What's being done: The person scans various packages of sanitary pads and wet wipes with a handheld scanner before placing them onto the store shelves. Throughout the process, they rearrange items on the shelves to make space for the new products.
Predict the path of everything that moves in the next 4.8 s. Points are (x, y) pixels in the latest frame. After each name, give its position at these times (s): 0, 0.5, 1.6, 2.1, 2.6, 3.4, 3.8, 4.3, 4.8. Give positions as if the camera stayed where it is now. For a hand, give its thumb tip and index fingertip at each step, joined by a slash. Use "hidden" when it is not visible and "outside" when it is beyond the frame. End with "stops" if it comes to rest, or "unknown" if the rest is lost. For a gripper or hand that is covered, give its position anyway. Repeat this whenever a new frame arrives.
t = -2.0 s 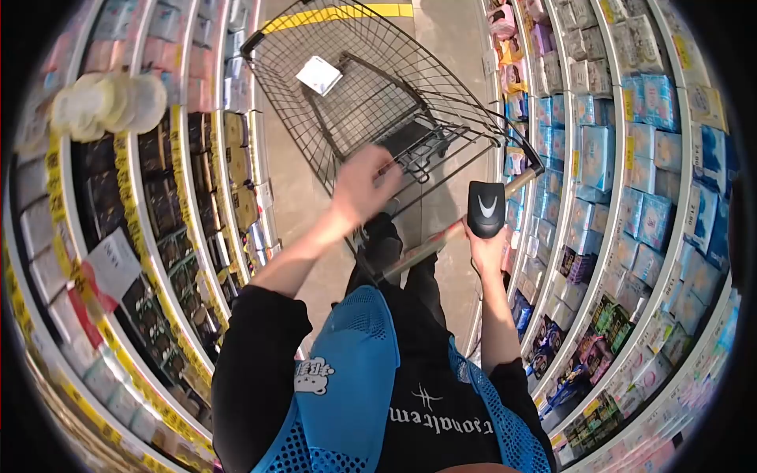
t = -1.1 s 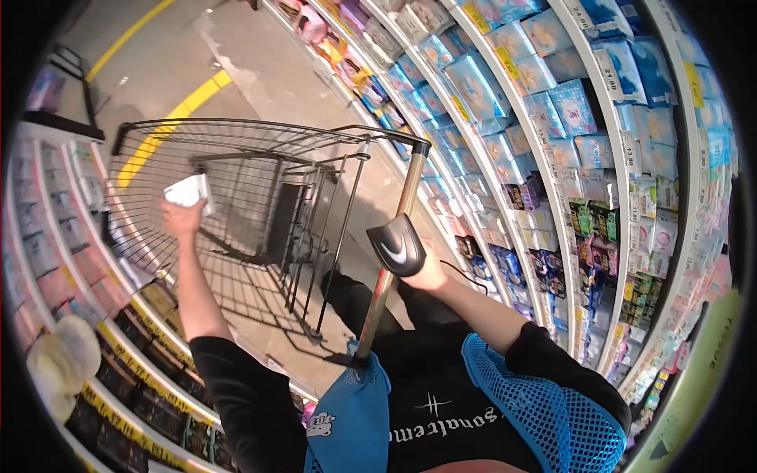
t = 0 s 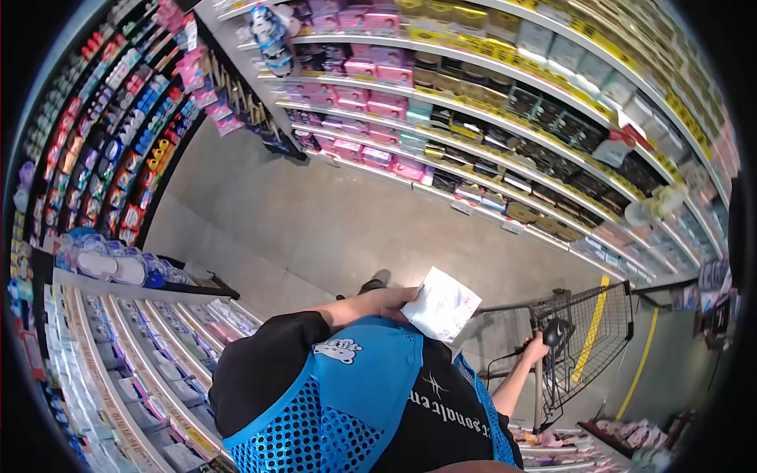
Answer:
black wire shopping cart: (580, 343) (539, 323) (392, 211) (392, 211) (392, 211) (391, 199) (401, 203) (406, 208) (409, 208)
black handheld barcode scanner: (556, 333) (518, 333) (339, 160) (284, 110) (256, 111) (313, 135) (321, 152) (326, 155) (329, 161)
white sanitary pad pack: (441, 305) (330, 231) (260, 120) (264, 93) (258, 84) (244, 89) (230, 75) (226, 35) (226, 27)
left hand: (417, 295)/(439, 296) (314, 219)/(358, 236) (259, 129)/(280, 131) (265, 101)/(278, 106) (263, 84)/(272, 91) (247, 92)/(258, 98) (233, 83)/(238, 82) (228, 43)/(220, 36) (225, 35)/(220, 24)
right hand: (539, 331)/(540, 331) (504, 331)/(505, 330) (326, 171)/(334, 170) (275, 117)/(283, 115) (244, 117)/(253, 117) (305, 135)/(313, 141) (314, 149)/(322, 155) (318, 153)/(322, 162) (319, 160)/(325, 168)

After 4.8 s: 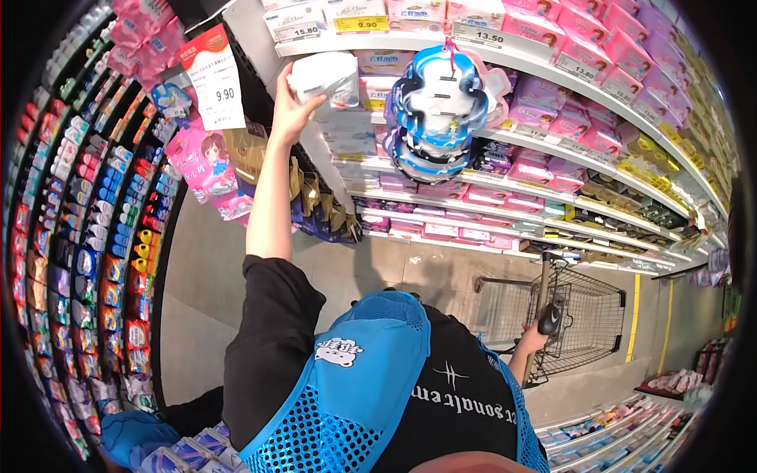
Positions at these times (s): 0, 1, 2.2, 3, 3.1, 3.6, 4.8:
white sanitary pad pack: (325, 79) (354, 176) (315, 81) (315, 81) (315, 81) (324, 81) (327, 68)
left hand: (323, 98)/(294, 65) (346, 192)/(328, 167) (316, 101)/(290, 79) (313, 103)/(285, 71) (316, 102)/(284, 70) (322, 102)/(302, 70) (314, 79)/(286, 60)

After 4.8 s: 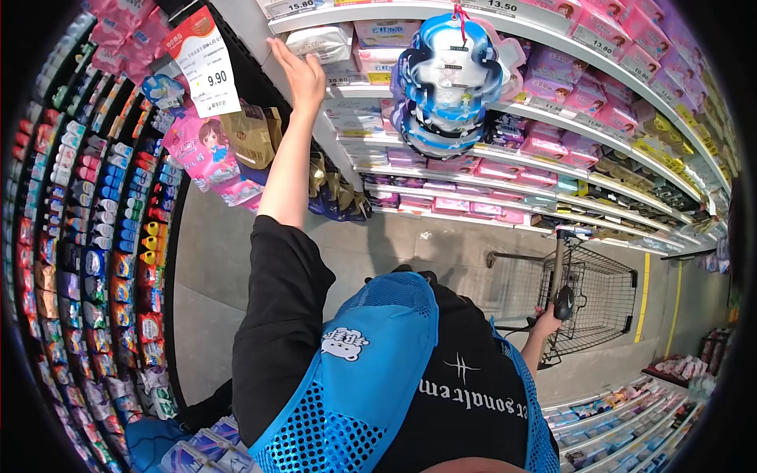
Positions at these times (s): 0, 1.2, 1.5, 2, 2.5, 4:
black wire shopping cart: (590, 298) (592, 304) (595, 306) (607, 314) (613, 315) (625, 283)
black handheld barcode scanner: (564, 303) (562, 303) (564, 304) (573, 313) (578, 320) (598, 314)
left hand: (313, 54)/(280, 37) (399, 148)/(396, 140) (394, 263)/(386, 263) (435, 258)/(431, 255) (539, 267)/(537, 263) (633, 126)/(632, 109)
right hand: (551, 302)/(550, 304) (552, 303)/(551, 305) (553, 307)/(554, 309) (564, 315)/(564, 316) (569, 320)/(564, 323) (590, 311)/(587, 308)

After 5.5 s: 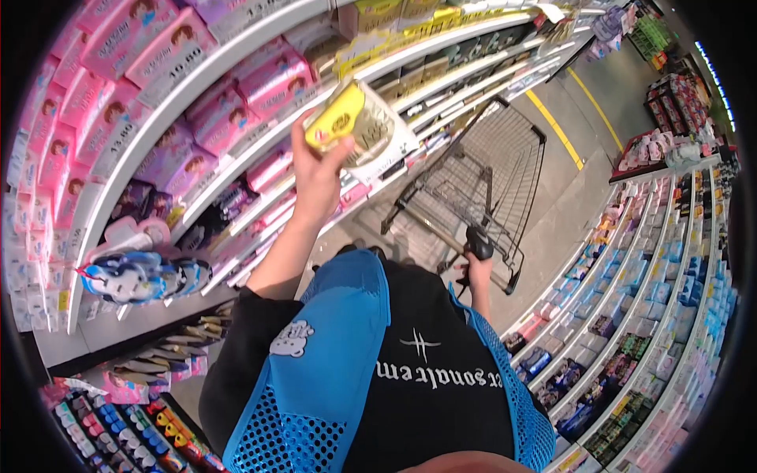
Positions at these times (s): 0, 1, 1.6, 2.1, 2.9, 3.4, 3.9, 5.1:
black wire shopping cart: (479, 183) (483, 188) (483, 198) (488, 193) (488, 193) (488, 193) (489, 203) (503, 200)
black handheld barcode scanner: (479, 242) (472, 257) (461, 257) (485, 230) (451, 250) (458, 254) (471, 259) (482, 273)
gold and white sanitary pad pack: (352, 123) (388, 196) (412, 212) (422, 219) (409, 202) (412, 198) (414, 166) (444, 192)
left hand: (349, 138)/(321, 110) (371, 169)/(416, 172) (376, 184)/(426, 184) (401, 198)/(433, 201) (386, 178)/(418, 184) (394, 176)/(423, 184) (426, 168)/(418, 159) (435, 223)/(445, 204)
right hand: (468, 254)/(466, 250) (462, 267)/(459, 263) (452, 268)/(452, 268) (459, 242)/(464, 232) (438, 270)/(445, 256) (445, 272)/(451, 269) (461, 271)/(461, 275) (472, 282)/(469, 285)

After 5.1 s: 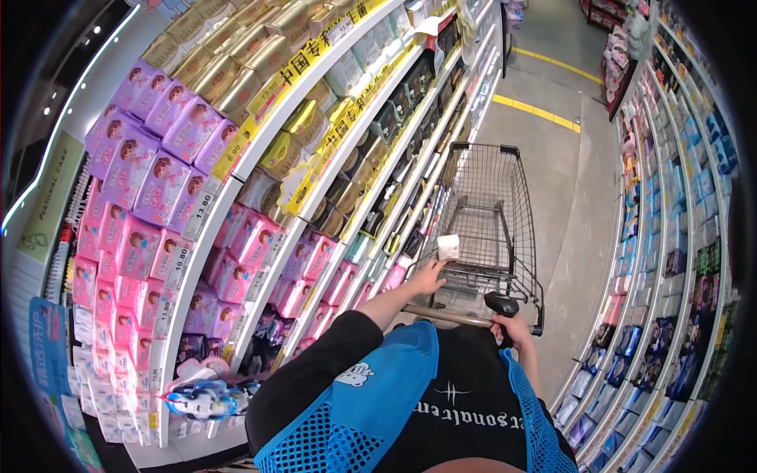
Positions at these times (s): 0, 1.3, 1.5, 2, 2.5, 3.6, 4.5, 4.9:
black wire shopping cart: (483, 231) (473, 235) (470, 235) (474, 239) (474, 246) (484, 239) stops
black handheld barcode scanner: (502, 304) (468, 295) (467, 295) (467, 295) (468, 295) (455, 300) (461, 311) (459, 313)
gold and white sanitary pad pack: (448, 247) (462, 237) stops
pink sanitary pad pack: (240, 231) (240, 231) (240, 231) (244, 234) (315, 271) (380, 290) (392, 282) (408, 282)
left hand: (445, 281)/(446, 260) (270, 262)/(248, 254) (257, 246)/(234, 236) (265, 236)/(242, 225) (294, 264)/(310, 255) (366, 274)/(379, 271) (383, 265)/(402, 264) (397, 262)/(414, 263)
right hand: (495, 317)/(494, 321) (464, 312)/(475, 305) (465, 311)/(476, 306) (464, 311)/(475, 304) (465, 309)/(476, 306) (445, 319)/(449, 303) (456, 327)/(457, 315) (453, 331)/(458, 315)

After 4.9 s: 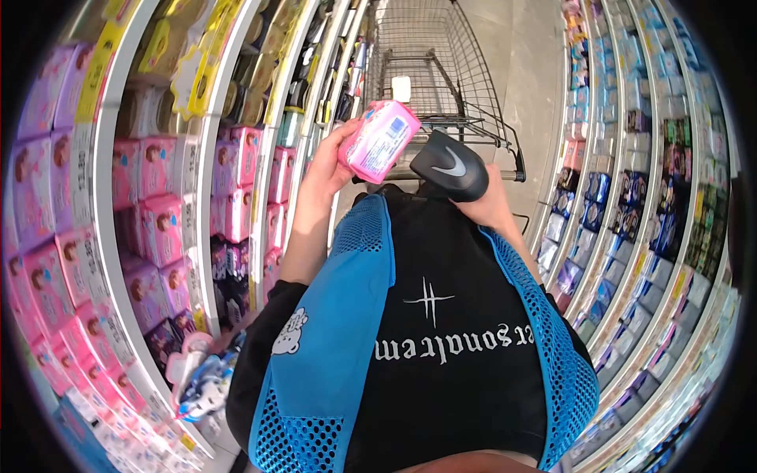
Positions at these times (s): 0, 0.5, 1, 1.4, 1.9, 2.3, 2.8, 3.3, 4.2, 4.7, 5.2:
black wire shopping cart: (432, 77) (432, 77) (432, 77) (439, 95) (426, 77) (423, 75) (414, 80) (418, 66) (440, 51) (452, 36) (458, 19)
black handheld barcode scanner: (451, 167) (459, 161) (470, 177) (479, 170) (499, 162) (501, 158) (500, 158) (508, 133) (503, 91) (487, 66) (484, 37)
pink sanitary pad pack: (380, 141) (420, 126) (402, 85) (403, 99) (392, 89) (404, 85) (443, 58) stops
left hand: (351, 122)/(372, 118) (376, 114)/(396, 121) (383, 86)/(372, 64) (384, 104)/(376, 86) (383, 113)/(381, 95) (388, 112)/(381, 105) (365, 160)/(349, 170) (369, 137)/(355, 142) (381, 96)/(372, 92) (384, 65)/(377, 64) (389, 25)/(381, 31)
right hand: (450, 191)/(450, 169) (460, 187)/(468, 160) (473, 208)/(479, 185) (481, 200)/(486, 181) (499, 182)/(507, 175) (505, 178)/(512, 169) (501, 177)/(512, 166) (509, 152)/(519, 142) (502, 103)/(502, 106) (482, 75)/(478, 77) (479, 46)/(476, 48)

